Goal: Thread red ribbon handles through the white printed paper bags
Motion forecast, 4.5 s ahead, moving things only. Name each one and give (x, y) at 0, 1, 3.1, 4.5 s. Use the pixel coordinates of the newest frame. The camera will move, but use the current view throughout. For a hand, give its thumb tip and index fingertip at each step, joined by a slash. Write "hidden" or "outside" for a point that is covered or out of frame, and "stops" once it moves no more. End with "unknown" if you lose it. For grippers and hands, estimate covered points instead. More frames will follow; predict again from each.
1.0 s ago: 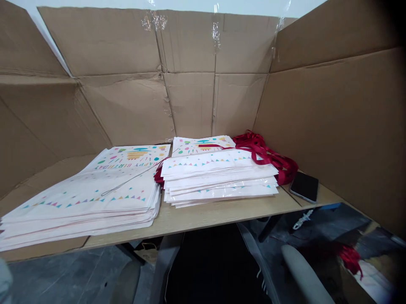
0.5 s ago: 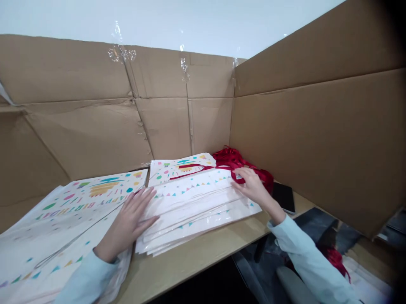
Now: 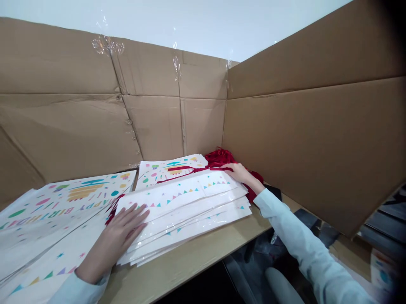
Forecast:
stack of printed bags with red handles: (181, 205) (183, 204) (185, 199) (184, 190)
bunch of red ribbons: (235, 167) (239, 174) (243, 174) (243, 174)
left hand: (144, 227)/(150, 211) (136, 232)/(145, 213) unknown
right hand: (226, 171)/(220, 168) (234, 167)/(231, 166) (223, 169)/(223, 163) (223, 214)/(209, 206)

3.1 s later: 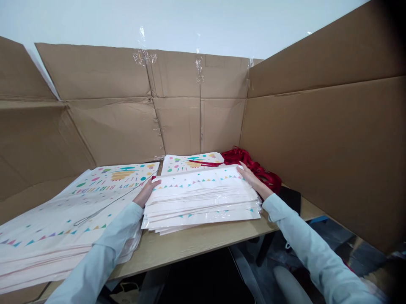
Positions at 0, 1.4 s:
stack of printed bags with red handles: (200, 193) (201, 184)
right hand: (237, 166)/(239, 161) (234, 206)/(221, 197)

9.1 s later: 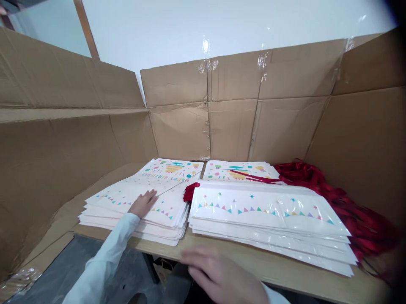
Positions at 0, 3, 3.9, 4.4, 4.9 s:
white printed birthday bag: (149, 190) (204, 199) (202, 198) (202, 194) (203, 191)
long metal threading needle: (174, 187) (236, 180) (240, 179) (246, 169) (246, 172)
bunch of red ribbons: (333, 203) (333, 203) (342, 195) (345, 192) (334, 196)
left hand: (156, 197)/(157, 192) (207, 201)/(211, 198) (211, 202)/(215, 193) (217, 197)/(220, 191) (219, 196)/(220, 190)
right hand: (192, 267)/(183, 256) (281, 185)/(279, 181) unknown

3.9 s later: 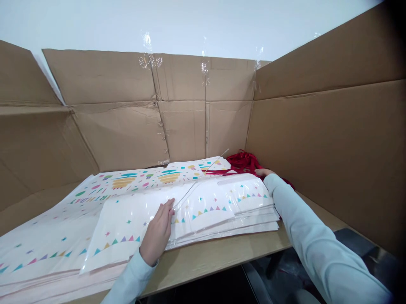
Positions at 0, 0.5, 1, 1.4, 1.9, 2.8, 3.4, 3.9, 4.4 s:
white printed birthday bag: (162, 211) (163, 205) (165, 202) (168, 195) (169, 197) stops
long metal threading needle: (199, 179) (203, 168) (203, 171) (202, 170) (201, 171) (207, 159) (220, 141) (224, 140) (228, 150)
bunch of red ribbons: (266, 173) (269, 171) (264, 175) (271, 177) (297, 149) (277, 181) stops
left hand: (172, 212)/(176, 201) (177, 205)/(181, 196) (180, 203)/(181, 195) (180, 205)/(179, 196) (181, 204)/(179, 196) (183, 197)/(183, 192) (201, 181)/(202, 183) (212, 169)/(216, 168) (219, 168)/(222, 170)

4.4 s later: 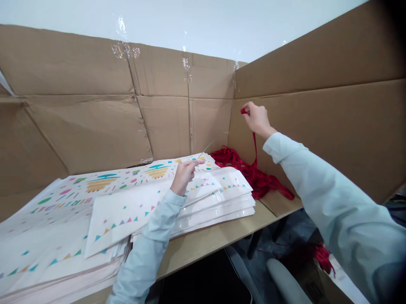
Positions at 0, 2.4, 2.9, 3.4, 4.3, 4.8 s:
long metal threading needle: (209, 144) hidden hidden (191, 118) (245, 160) (238, 156)
single red ribbon: (254, 139) (208, 146) (157, 148) (187, 175) (183, 201) (175, 189)
right hand: (243, 117)/(239, 111) (269, 89)/(269, 84) (265, 138)/(260, 136) (235, 145)/(231, 145) (191, 164)/(186, 165) (195, 149)/(189, 151)

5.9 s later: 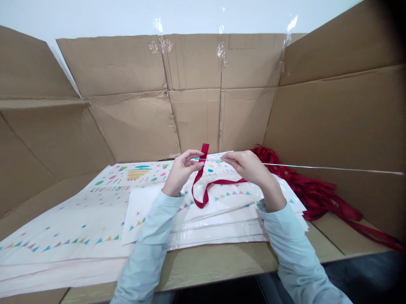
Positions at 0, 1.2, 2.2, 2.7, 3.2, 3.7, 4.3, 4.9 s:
white printed birthday bag: (184, 198) (184, 198) (184, 198) (184, 198) (184, 198) (170, 218) (164, 217) (162, 217)
long metal threading needle: (301, 167) (299, 176) (277, 200) (268, 196) (342, 181) outside (343, 253) (327, 241)
single red ribbon: (203, 196) (201, 195) (209, 186) (212, 181) (252, 166) (364, 160) (257, 220) (244, 214)
left hand: (206, 164)/(203, 157) (211, 164)/(210, 169) (210, 159)/(210, 159) (211, 157)/(209, 159) (225, 175)/(218, 160) (219, 227)/(217, 204) (224, 205)/(225, 192) (223, 203)/(225, 192)
right hand: (225, 159)/(222, 163) (226, 163)/(228, 171) (215, 164)/(208, 159) (209, 166)/(210, 168) (247, 146)/(245, 148) (325, 102)/(311, 109) (234, 193)/(237, 195) (224, 188)/(227, 189)

